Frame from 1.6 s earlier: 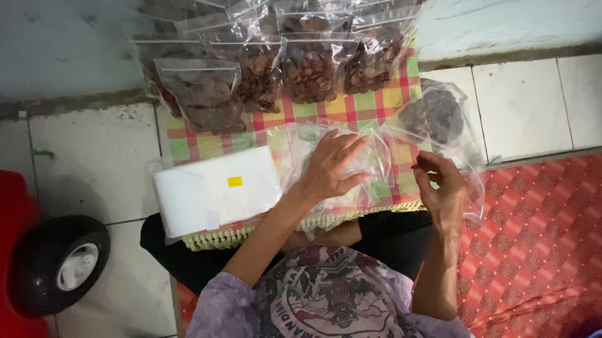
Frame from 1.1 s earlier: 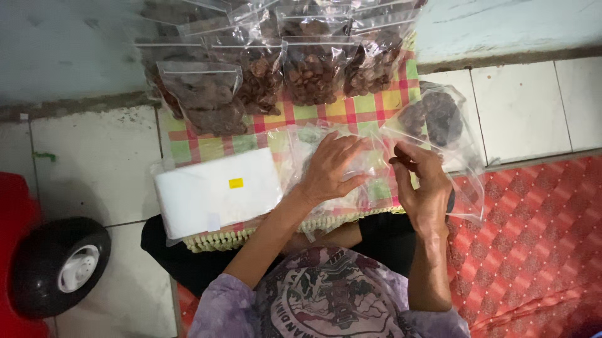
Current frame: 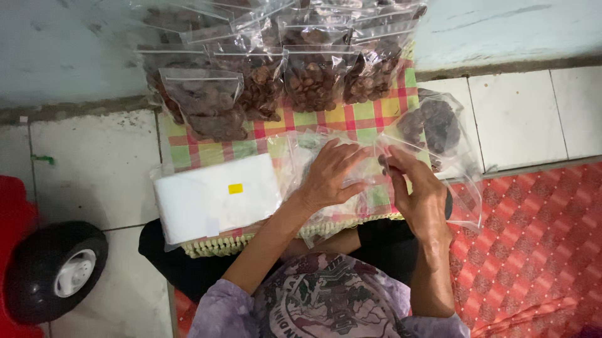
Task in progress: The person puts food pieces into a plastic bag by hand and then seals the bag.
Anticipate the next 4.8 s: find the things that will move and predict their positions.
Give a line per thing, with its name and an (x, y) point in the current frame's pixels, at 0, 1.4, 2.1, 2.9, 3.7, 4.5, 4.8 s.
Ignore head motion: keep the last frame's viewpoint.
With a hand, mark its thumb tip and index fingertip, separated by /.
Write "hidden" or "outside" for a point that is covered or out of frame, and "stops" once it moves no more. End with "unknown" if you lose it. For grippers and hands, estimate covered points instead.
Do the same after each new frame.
right hand: (390, 170)/(391, 147) (412, 186)/(405, 173) (395, 157)/(394, 137) (425, 169)/(424, 149) (411, 172)/(411, 156) (432, 181)/(429, 166) (437, 185)/(434, 164)

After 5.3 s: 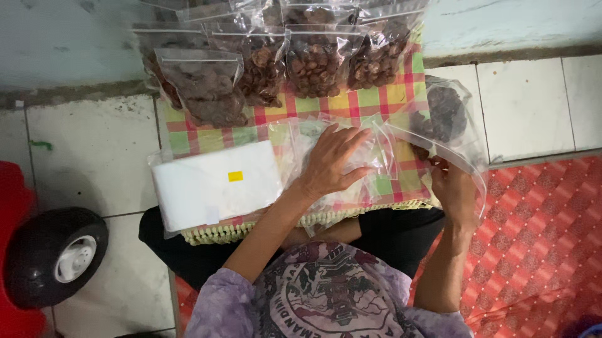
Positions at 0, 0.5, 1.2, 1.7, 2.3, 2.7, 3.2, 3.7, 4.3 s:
pinch of brown food pieces: (425, 156) (422, 154) (420, 155) (424, 161) (401, 150) (395, 156) (374, 153) hidden hidden
left hand: (375, 170)/(370, 131) (374, 171)/(370, 131) (374, 170)/(370, 131) (373, 171)/(372, 136) (375, 170)/(374, 136) (377, 171)/(376, 134) (375, 170)/(375, 135) (358, 165)/(354, 115) (346, 143)/(339, 120)
right hand: (436, 169)/(435, 158) (417, 166)/(431, 152) (423, 165)/(427, 156) (420, 170)/(430, 155) (398, 158)/(411, 134) (402, 158)/(401, 134) (402, 155)/(400, 132) (394, 158)/(394, 128) (382, 168)/(395, 123)

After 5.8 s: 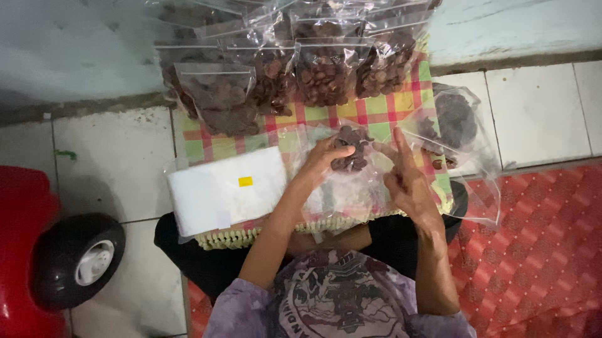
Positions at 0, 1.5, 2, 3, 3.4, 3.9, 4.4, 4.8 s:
small clear zip bag partly filled with brown pieces: (359, 152) (355, 151) (354, 150) (346, 137) (350, 141) (350, 142) stops
left hand: (357, 149)/(357, 136) (348, 136)/(352, 144) (355, 153)/(354, 148) (340, 132)/(344, 126) (344, 138)/(350, 128) stops
right hand: (390, 180)/(398, 128) (377, 169)/(393, 123) (380, 173)/(395, 121) (432, 180)/(423, 165) (430, 168)/(431, 157) (424, 167)/(437, 169) (430, 165)/(434, 155) (421, 168)/(426, 154)

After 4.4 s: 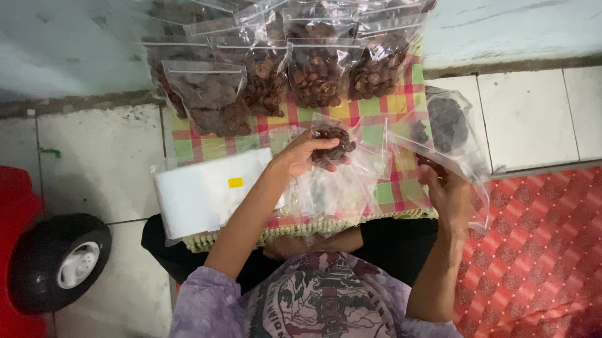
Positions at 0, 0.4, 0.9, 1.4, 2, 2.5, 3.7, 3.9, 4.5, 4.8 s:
pinch of brown food pieces: (426, 164) (419, 164) (408, 164) (397, 158) (389, 159) (386, 162) hidden hidden hidden hidden
right hand: (424, 169)/(428, 159) (415, 172)/(421, 158) (403, 172)/(414, 157) (399, 164)/(403, 150) (397, 165)/(408, 140) (400, 163)/(413, 137) (433, 147)/(431, 125) (415, 144)/(420, 115) (428, 167)/(430, 170) (426, 162)/(429, 160)

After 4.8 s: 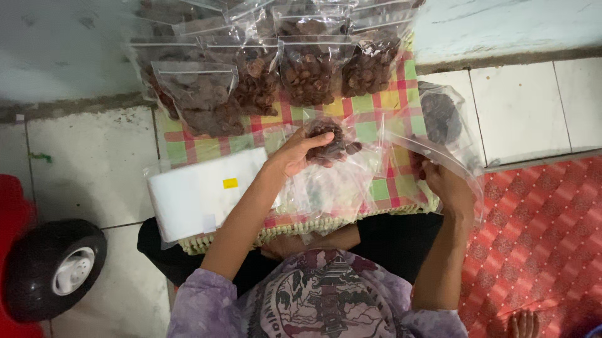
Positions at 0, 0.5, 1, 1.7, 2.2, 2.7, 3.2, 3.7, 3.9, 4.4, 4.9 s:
pinch of brown food pieces: hidden hidden hidden hidden hidden (414, 155) (418, 160) (407, 161) (399, 156) (398, 153) (401, 149)
right hand: (420, 158)/(424, 156) (407, 154)/(413, 133) (423, 147)/(420, 125) (411, 153)/(409, 154) (411, 154)/(413, 133) (415, 157)/(419, 142) (417, 167)/(416, 155) (408, 169)/(409, 151) (400, 165)/(404, 146) (391, 163)/(395, 143) (397, 159)/(405, 135)

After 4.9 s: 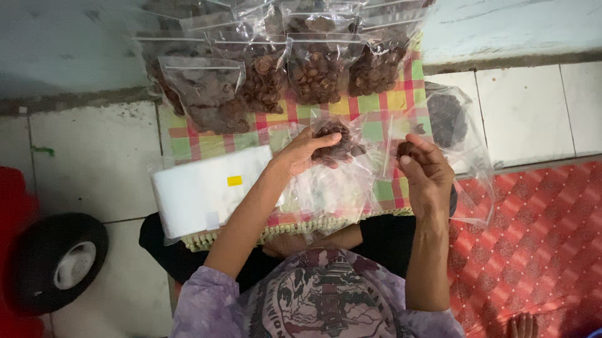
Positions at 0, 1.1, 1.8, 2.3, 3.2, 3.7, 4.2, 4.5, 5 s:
pinch of brown food pieces: (406, 150) (394, 155) (372, 153) (370, 153) (366, 151) hidden hidden hidden hidden
left hand: (340, 137)/(345, 128) (341, 133)/(349, 124) (339, 134)/(344, 127) (339, 142)/(343, 126) (344, 144)/(347, 133) (342, 139)/(345, 130) (336, 132)/(341, 125) (341, 136)/(347, 120) (369, 182)/(367, 126)
right hand: (402, 159)/(411, 136) (392, 164)/(400, 146) (377, 156)/(376, 150) (382, 163)/(373, 146) (386, 150)/(389, 122) (384, 144)/(382, 122) (400, 143)/(436, 106) (389, 147)/(407, 107) (384, 145)/(399, 105)

